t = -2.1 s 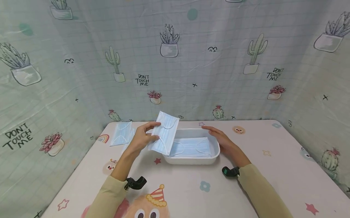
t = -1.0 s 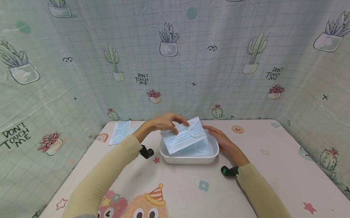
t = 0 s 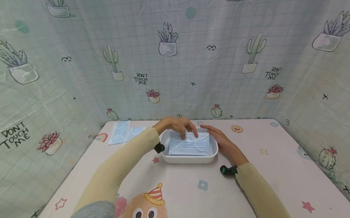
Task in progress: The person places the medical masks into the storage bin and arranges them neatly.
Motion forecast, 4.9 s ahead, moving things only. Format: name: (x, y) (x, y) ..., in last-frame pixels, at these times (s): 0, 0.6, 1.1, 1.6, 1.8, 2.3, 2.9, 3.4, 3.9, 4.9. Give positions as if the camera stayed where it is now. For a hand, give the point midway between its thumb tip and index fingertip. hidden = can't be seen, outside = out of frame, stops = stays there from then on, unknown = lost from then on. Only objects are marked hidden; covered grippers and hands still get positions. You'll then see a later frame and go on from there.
left hand: (189, 138) (189, 140) (187, 139) (187, 138) (188, 138) (188, 134) (168, 124) (129, 119) (112, 130) (109, 137)

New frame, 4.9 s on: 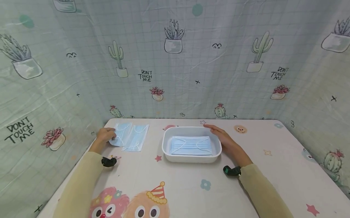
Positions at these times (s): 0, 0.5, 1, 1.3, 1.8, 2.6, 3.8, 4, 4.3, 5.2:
light blue medical mask: (121, 134) (120, 135) (120, 134) (123, 131) (135, 128) (157, 128) (177, 126) (177, 125) (179, 125) (185, 128)
left hand: (112, 134) (113, 134) (112, 133) (115, 131) (128, 128) (149, 125) (170, 122) (171, 121) (174, 120) (180, 122)

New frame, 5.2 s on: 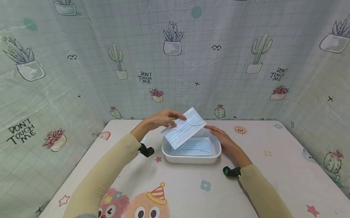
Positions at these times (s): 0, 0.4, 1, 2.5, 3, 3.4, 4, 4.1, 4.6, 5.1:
light blue medical mask: (184, 128) (188, 129) (192, 133) (191, 145) stops
left hand: (180, 123) (183, 124) (188, 127) (192, 137) (190, 137) (190, 135) (185, 127) (183, 125) (153, 121) (130, 128)

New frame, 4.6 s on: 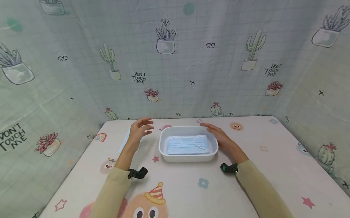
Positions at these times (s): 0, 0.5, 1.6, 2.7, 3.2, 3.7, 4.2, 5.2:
left hand: (149, 121) (126, 129) (122, 138) (120, 137) (122, 138) (121, 140) (124, 140) (125, 141)

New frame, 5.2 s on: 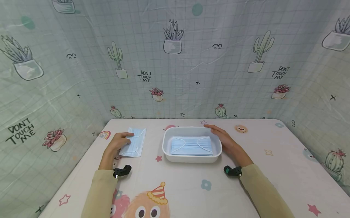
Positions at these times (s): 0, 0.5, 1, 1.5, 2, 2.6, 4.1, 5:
light blue medical mask: (133, 142) (133, 142) (132, 142) (131, 141) (131, 138) (133, 136) (147, 129) (162, 129)
left hand: (129, 140) (130, 139) (129, 139) (129, 137) (128, 134) (130, 132) (143, 124) (159, 125)

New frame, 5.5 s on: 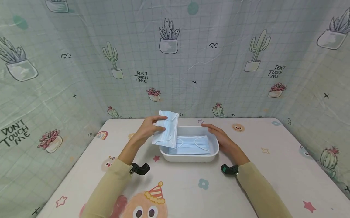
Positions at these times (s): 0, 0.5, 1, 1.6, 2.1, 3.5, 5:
light blue medical mask: (166, 129) (175, 131) (181, 133) (186, 135) (188, 137) (189, 144) (189, 145)
left hand: (165, 124) (174, 126) (181, 127) (186, 130) (188, 132) (191, 140) (192, 138)

